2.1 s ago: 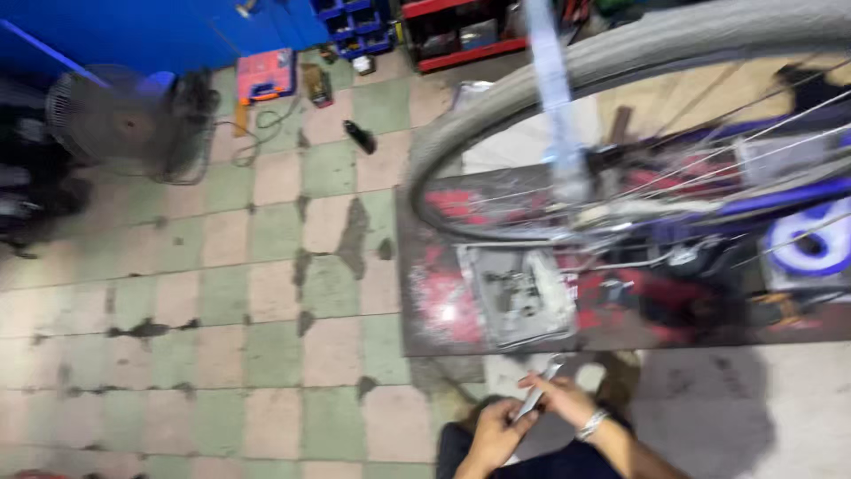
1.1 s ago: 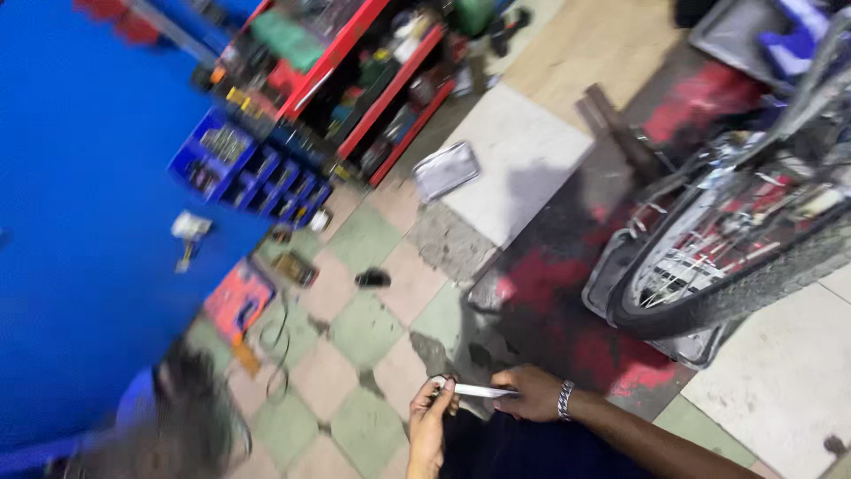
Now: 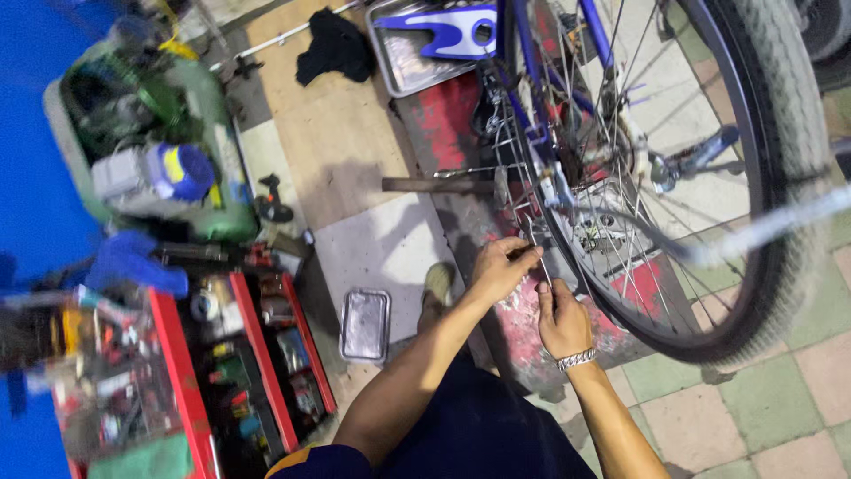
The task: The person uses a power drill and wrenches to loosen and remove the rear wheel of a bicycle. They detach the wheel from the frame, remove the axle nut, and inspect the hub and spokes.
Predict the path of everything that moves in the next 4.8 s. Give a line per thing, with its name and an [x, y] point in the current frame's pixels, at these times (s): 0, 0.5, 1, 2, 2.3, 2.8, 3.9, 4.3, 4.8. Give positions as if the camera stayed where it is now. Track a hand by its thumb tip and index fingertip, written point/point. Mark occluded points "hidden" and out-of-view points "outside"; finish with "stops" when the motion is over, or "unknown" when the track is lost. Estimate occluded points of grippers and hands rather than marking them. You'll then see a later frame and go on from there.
silver combination wrench: [541, 261] [537, 234] [536, 228] [549, 230] [543, 226] [538, 231] [476, 254] [470, 176] [505, 199]
left hand: [540, 252]/[534, 253] [534, 232]/[534, 220] [543, 233]/[547, 219] [543, 239]/[548, 260] [536, 236]/[541, 250] [533, 236]/[538, 252] [490, 252]/[494, 255] [489, 196]/[490, 196] [507, 182]/[507, 188]
right hand: [543, 285]/[547, 293] [511, 261]/[518, 262] [534, 270]/[548, 256] [587, 217]/[580, 208] [586, 229]/[577, 210] [584, 225]/[572, 204] [579, 223]/[572, 207] [580, 270]/[582, 258] [568, 270]/[569, 263]

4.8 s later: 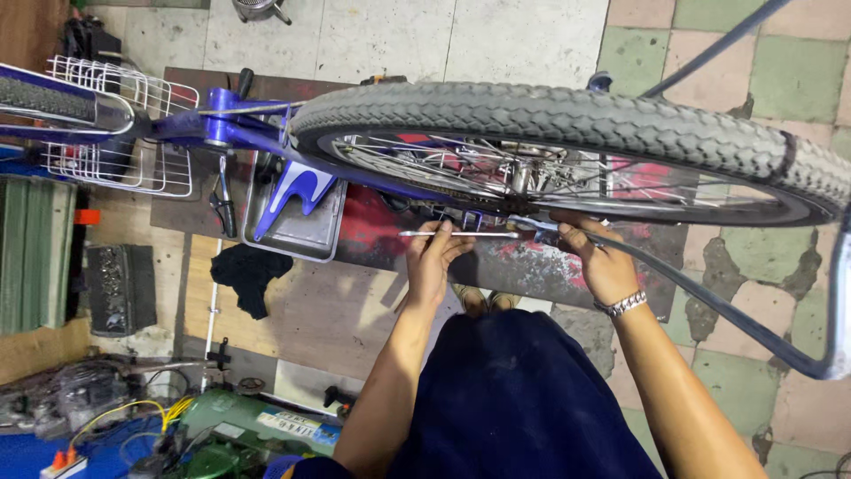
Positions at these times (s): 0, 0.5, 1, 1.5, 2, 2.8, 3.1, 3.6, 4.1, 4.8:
silver combination wrench: [460, 234] [460, 235] [462, 232] [479, 240] [475, 247] hidden hidden hidden hidden hidden
left hand: [445, 224]/[451, 226] [443, 225]/[445, 230] [446, 224]/[451, 229] [460, 239]/[469, 239] [454, 247]/[464, 245] [474, 266]/[475, 259] [450, 247]/[452, 241] [382, 249]/[385, 245] [381, 250]/[380, 244] [480, 237]/[468, 226]
right hand: [563, 227]/[555, 217] [560, 229]/[553, 219] [521, 270]/[521, 262] [525, 244]/[509, 252] [519, 248]/[512, 257] [504, 245]/[510, 244] [518, 264]/[522, 262] [496, 298]/[503, 293] [501, 313]/[510, 306] [507, 244]/[497, 220]

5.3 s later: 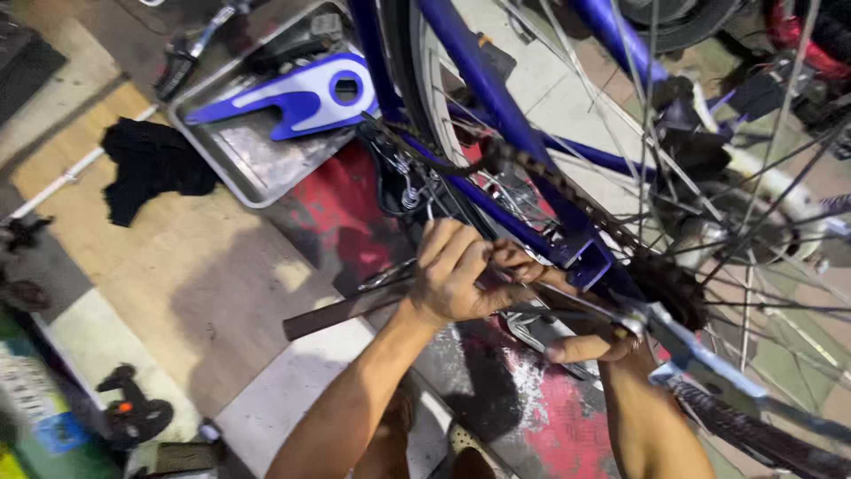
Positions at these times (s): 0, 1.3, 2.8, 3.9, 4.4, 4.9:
silver combination wrench: [548, 285] [563, 308] [493, 329] [504, 350] [531, 375] [534, 411]
left hand: [528, 278]/[492, 255] [600, 348]/[603, 352] [502, 346]/[520, 331] [477, 357]/[484, 346] [477, 399]/[481, 366] [541, 368]/[535, 329]
right hand: [551, 365]/[523, 299] [572, 336]/[562, 327] [516, 375]/[504, 360] [485, 335]/[487, 346] [524, 389]/[534, 379] [536, 437]/[542, 444]

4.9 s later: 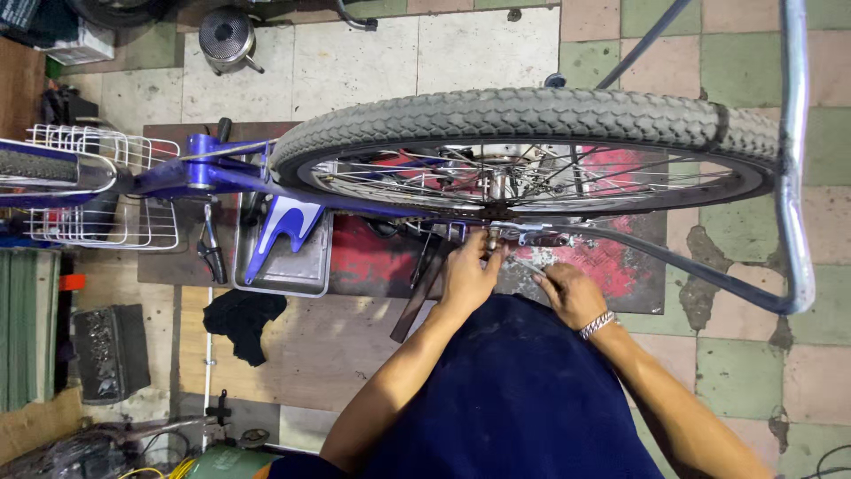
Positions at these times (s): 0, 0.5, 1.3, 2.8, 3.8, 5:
silver combination wrench: [529, 266] [511, 261] [451, 246] [515, 260] hidden [492, 294]
left hand: [502, 247]/[489, 230] [496, 255]/[490, 249] [485, 245]/[476, 237] [489, 251]/[482, 249] [485, 246]/[474, 237] [489, 283]/[487, 278]
right hand: [538, 278]/[548, 278] [518, 275]/[523, 275] [433, 248]/[435, 235] [533, 278]/[530, 273] [422, 239]/[421, 237] [489, 308]/[491, 295]

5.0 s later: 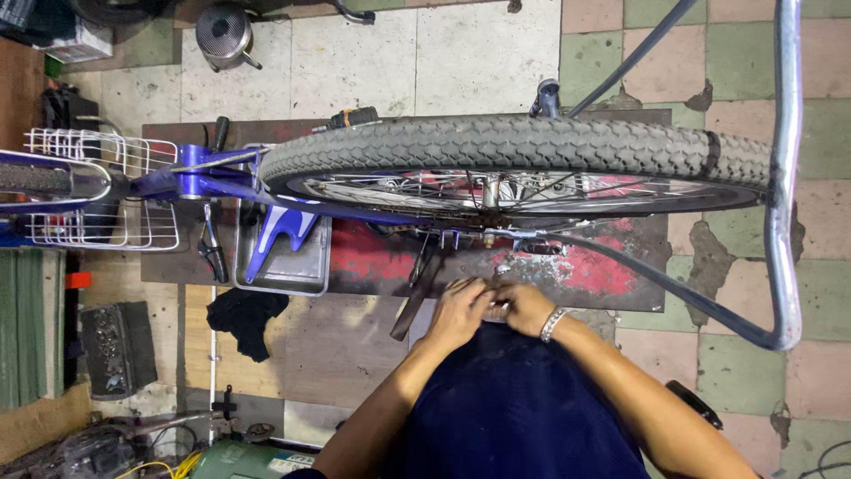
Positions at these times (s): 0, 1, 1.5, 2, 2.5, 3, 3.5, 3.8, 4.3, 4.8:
silver combination wrench: [495, 301] [462, 259] [499, 247] [497, 262] [463, 258] [462, 257] [453, 257] [455, 258] [506, 250] [503, 254]
left hand: [491, 291]/[489, 285] [430, 268]/[428, 261] [507, 254]/[502, 247] [487, 274]/[488, 267] [434, 270]/[430, 259] [435, 268]/[429, 262] [431, 261]/[426, 254] [429, 268]/[423, 260] [492, 279]/[487, 268] [506, 266]/[496, 260]
right hand: [492, 313]/[494, 300] [514, 250]/[504, 253] [499, 248]/[517, 262] [506, 255]/[515, 259] [512, 249]/[489, 259] [499, 252]/[485, 262] [488, 253]/[478, 263] [483, 253]/[475, 263] [497, 248]/[504, 246] [501, 255]/[498, 247]

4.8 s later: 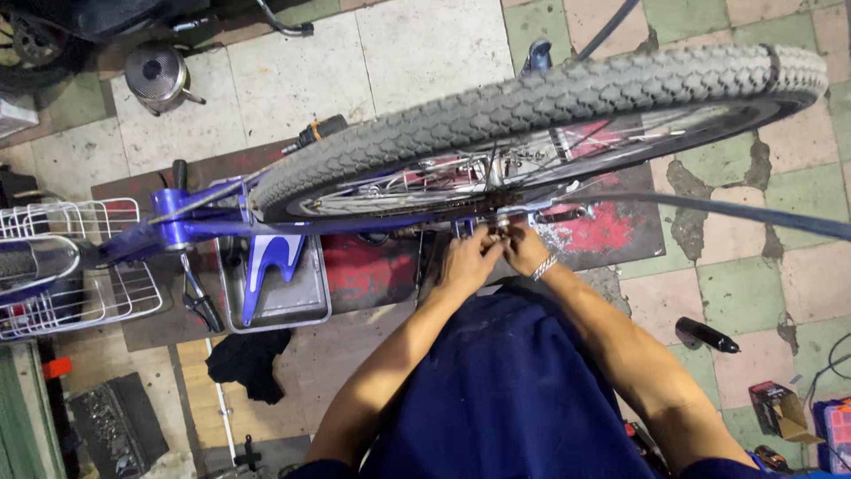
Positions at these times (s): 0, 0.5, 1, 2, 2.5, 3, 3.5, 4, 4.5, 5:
silver combination wrench: [497, 233] [481, 269] [459, 250] [464, 249] [483, 242] [553, 244] [465, 254] [532, 233] [478, 253] [506, 246]
left hand: [503, 244]/[492, 240] [474, 273]/[470, 266] [445, 264]/[444, 255] [451, 258]/[451, 251] [475, 276]/[475, 266] [503, 276]/[502, 253] [431, 289]/[430, 276] [529, 263]/[525, 245] [468, 296]/[457, 268] [515, 264]/[514, 253]
right hand: [496, 234]/[490, 227] [500, 273]/[501, 260] [504, 246]/[496, 238] [485, 255]/[474, 250] [474, 238]/[483, 234] [593, 252]/[594, 255] [450, 285]/[453, 281] [562, 230]/[552, 235] [479, 287]/[468, 262] [518, 255]/[499, 263]

